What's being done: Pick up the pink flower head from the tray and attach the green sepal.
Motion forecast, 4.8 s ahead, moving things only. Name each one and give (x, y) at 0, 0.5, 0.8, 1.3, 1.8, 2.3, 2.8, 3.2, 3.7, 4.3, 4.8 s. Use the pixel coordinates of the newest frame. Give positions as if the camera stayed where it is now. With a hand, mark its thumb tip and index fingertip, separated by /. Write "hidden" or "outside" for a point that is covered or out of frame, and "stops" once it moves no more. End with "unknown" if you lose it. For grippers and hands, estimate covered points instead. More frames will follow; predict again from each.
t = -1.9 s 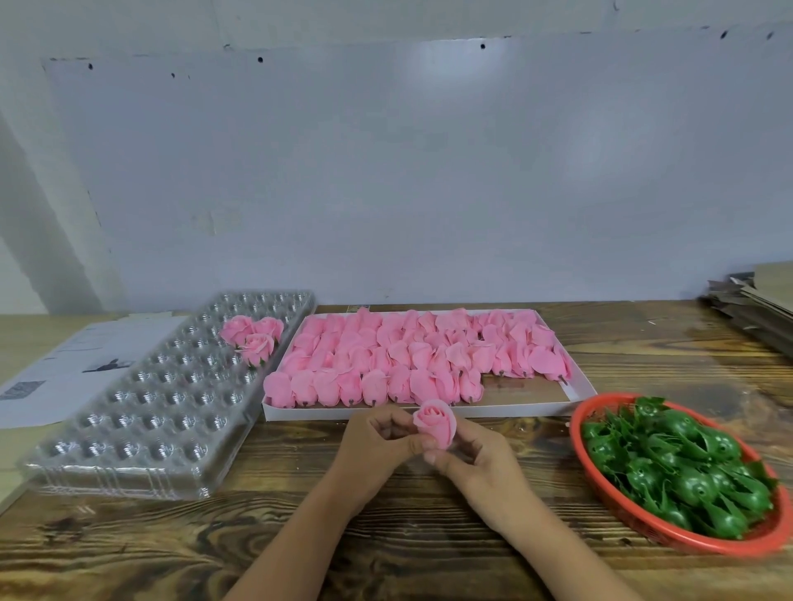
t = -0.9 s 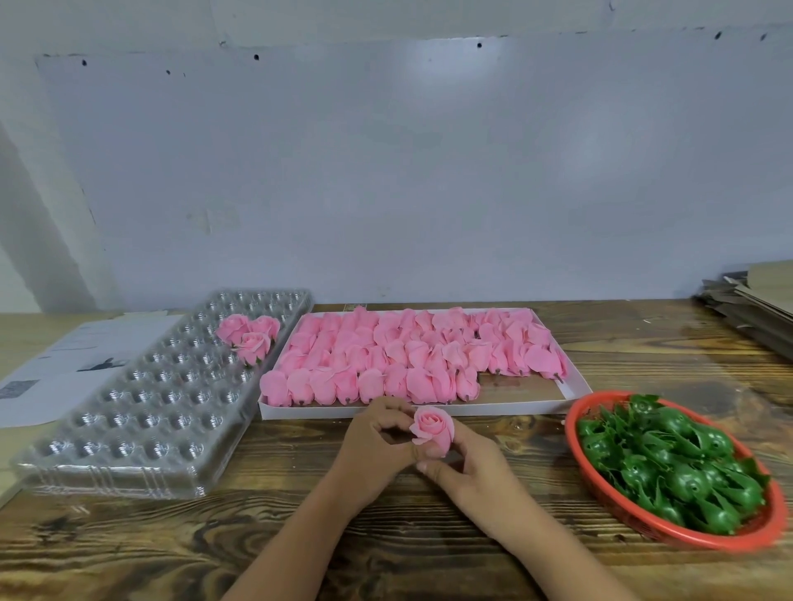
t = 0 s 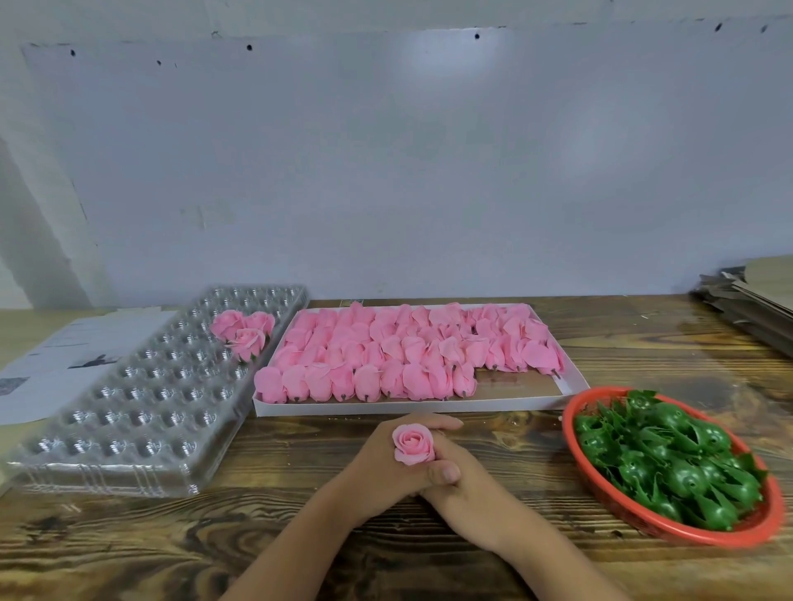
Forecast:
pink rose head: (413, 444) (401, 433) (400, 434) (397, 432) (381, 418) stops
green plastic sepal: hidden hidden hidden hidden hidden hidden hidden hidden hidden (613, 400) (645, 348)
left hand: (465, 466)/(466, 435) (448, 424)/(460, 418) (452, 437)/(457, 445) (440, 421)/(457, 423) (417, 402)/(439, 405) (415, 404)/(432, 410) (411, 401)/(429, 409) (418, 399)/(431, 408) (415, 401)/(435, 412) (418, 404)/(429, 411) (413, 398)/(432, 413)
right hand: (404, 464)/(381, 441) (400, 459)/(387, 431) (407, 466)/(394, 473) (403, 469)/(396, 473) (592, 389)/(596, 391) (598, 439)/(558, 430) (592, 395)/(601, 402) (612, 410)/(611, 406) (607, 394)/(607, 406) (597, 410)/(595, 399) (609, 361)/(616, 336)

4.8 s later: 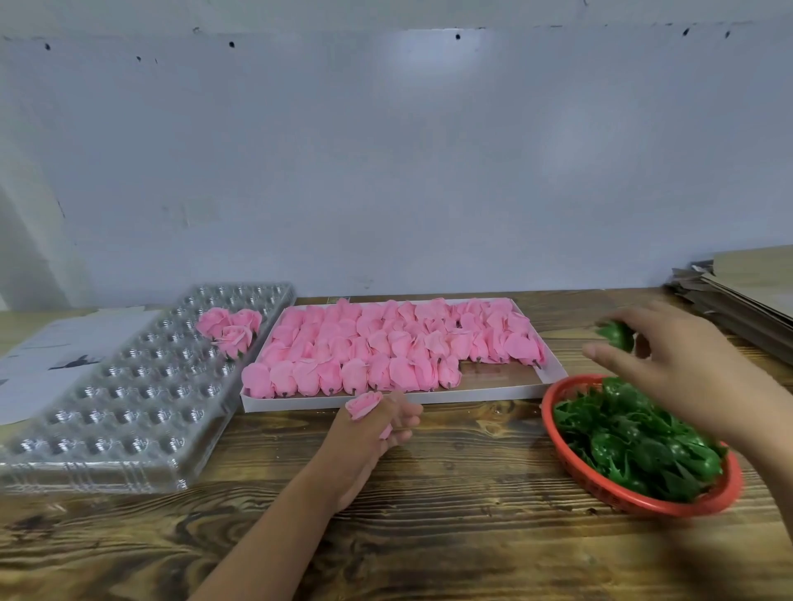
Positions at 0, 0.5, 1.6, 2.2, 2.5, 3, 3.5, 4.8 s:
pink rose head: (365, 406) (359, 407) (364, 410) (364, 409) (364, 408) (364, 407) (400, 402) (400, 414)
green plastic sepal: (616, 335) (426, 404) (385, 428) (386, 422) (385, 424) (389, 426) (413, 421) (423, 412)
left hand: (399, 388)/(418, 403) (376, 375)/(389, 398) (364, 367)/(407, 374) (382, 373)/(403, 362) (394, 378)/(407, 358) (384, 371)/(408, 353) (408, 397)/(403, 368) (406, 425)/(393, 378)
right hand: (583, 347)/(590, 324) (408, 419)/(405, 392) (382, 431)/(376, 406) (387, 435)/(384, 408) (387, 434)/(382, 406) (390, 430)/(380, 402) (412, 409)/(404, 389) (409, 428)/(414, 400)

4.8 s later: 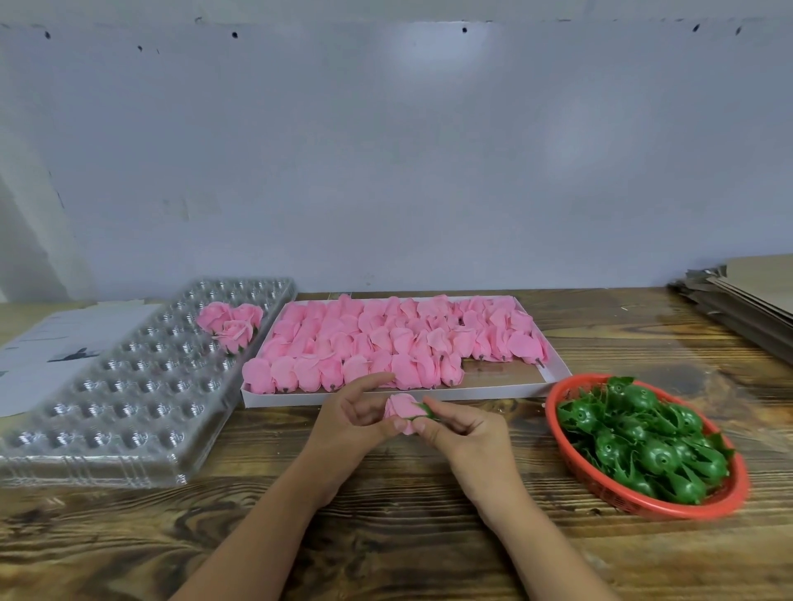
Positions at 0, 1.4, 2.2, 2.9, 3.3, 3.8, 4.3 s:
pink rose head: (403, 411) (399, 444) (415, 414) (409, 421) (396, 430) (405, 433) (391, 432)
left hand: (408, 423)/(396, 375) (420, 410)/(429, 411) (442, 444)/(421, 381) (423, 403)/(421, 376) (431, 422)/(435, 422) (417, 405)/(418, 386) (427, 426)/(439, 428)
right hand: (412, 426)/(417, 397) (389, 462)/(383, 447) (410, 438)/(412, 417) (395, 452)/(395, 424) (390, 456)/(390, 429) (391, 455)/(393, 428) (390, 458)/(393, 446)

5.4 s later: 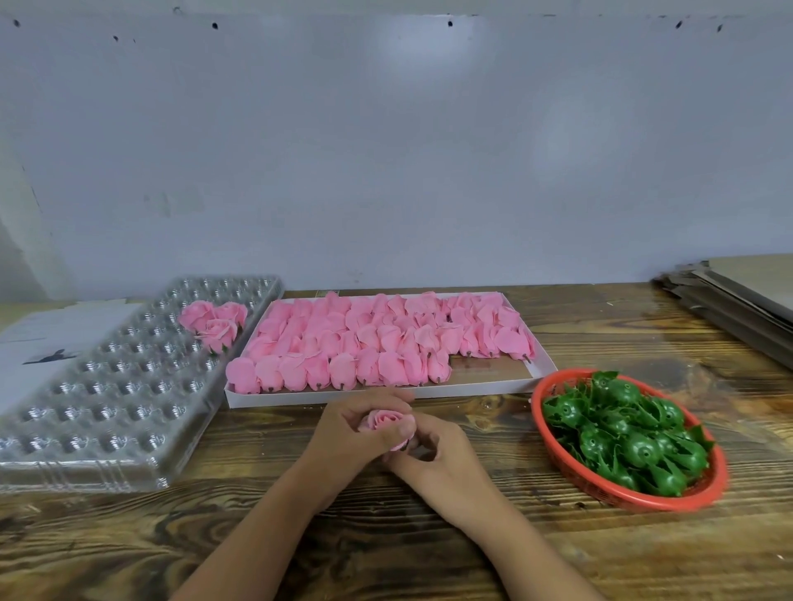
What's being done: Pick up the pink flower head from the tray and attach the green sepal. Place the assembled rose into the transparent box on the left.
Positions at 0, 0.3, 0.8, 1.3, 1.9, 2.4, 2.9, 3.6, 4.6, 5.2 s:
pink rose head: (389, 426) (392, 418) (383, 429) (382, 442) (381, 430) (399, 428) (404, 411) (363, 373) (178, 331) (180, 329)
left hand: (411, 420)/(415, 412) (416, 430)/(416, 390) (410, 432)/(415, 417) (400, 408)/(410, 404) (418, 444)/(425, 417) (421, 427)/(432, 402) (418, 442)/(401, 380) (384, 402)/(365, 345) (199, 344)/(175, 320) (200, 341)/(176, 318)
right hand: (382, 446)/(371, 426) (382, 445)/(368, 419) (380, 456)/(372, 453) (376, 461)/(366, 445) (373, 457)/(369, 424) (376, 454)/(390, 415) (395, 441)/(403, 413) (387, 441)/(405, 403) (406, 429)/(405, 405) (408, 428)/(406, 404)

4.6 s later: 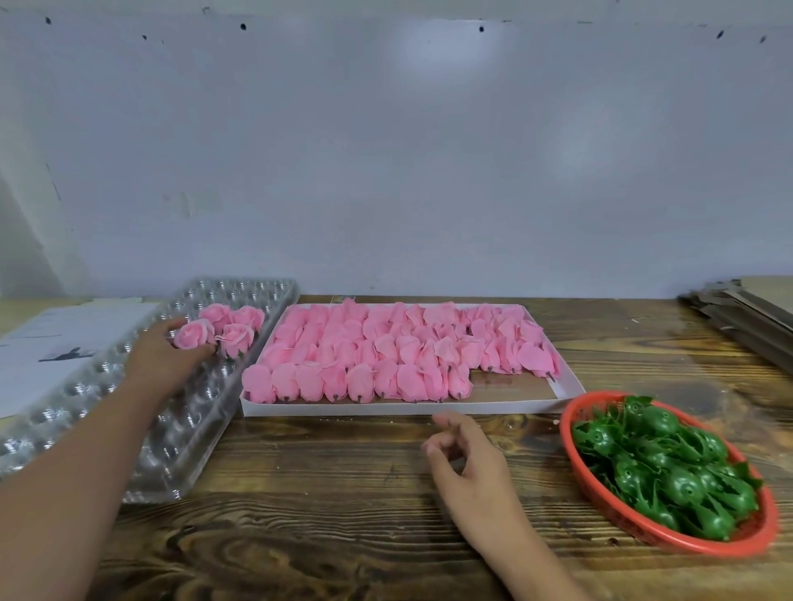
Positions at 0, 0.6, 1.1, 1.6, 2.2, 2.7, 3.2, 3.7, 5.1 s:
left hand: (215, 348)/(191, 322) (216, 345)/(193, 321) (223, 348)/(210, 338) (216, 351)/(199, 333) (212, 347)/(197, 351) (220, 350)/(191, 327) (223, 345)/(181, 325) (223, 346)/(178, 314) (351, 406)/(347, 415)

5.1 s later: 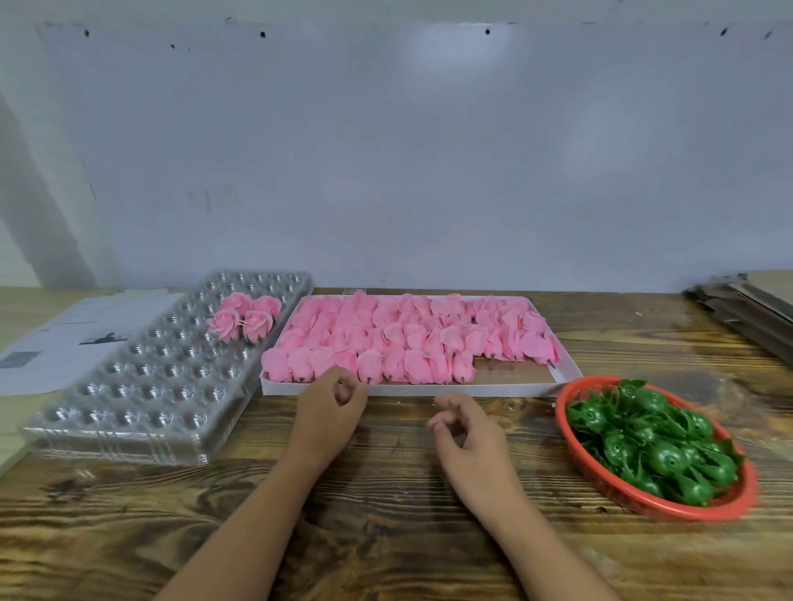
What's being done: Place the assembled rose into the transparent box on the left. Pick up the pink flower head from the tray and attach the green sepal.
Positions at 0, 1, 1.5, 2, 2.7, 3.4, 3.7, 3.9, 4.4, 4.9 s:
pink rose head: (463, 367) (463, 367) (463, 367) (460, 369) (454, 364) (414, 391) (410, 394) (408, 392) (411, 394) (408, 399)
left hand: (361, 386)/(358, 393) (362, 388)/(360, 396) (362, 387)/(360, 393) (359, 384)/(357, 390) (366, 386)/(364, 388) (409, 404)/(409, 389) (409, 408)/(416, 397) (410, 405)/(413, 391) (410, 407)/(424, 398) (406, 412)/(417, 396)
right hand: (435, 426)/(430, 403) (604, 416)/(569, 401) (485, 346)/(489, 355) (454, 364)/(467, 362) (451, 367)/(467, 358) (411, 407)/(418, 394) (409, 416)/(414, 391) (413, 409)/(413, 386) (421, 407)/(417, 394) (419, 411)/(419, 401)

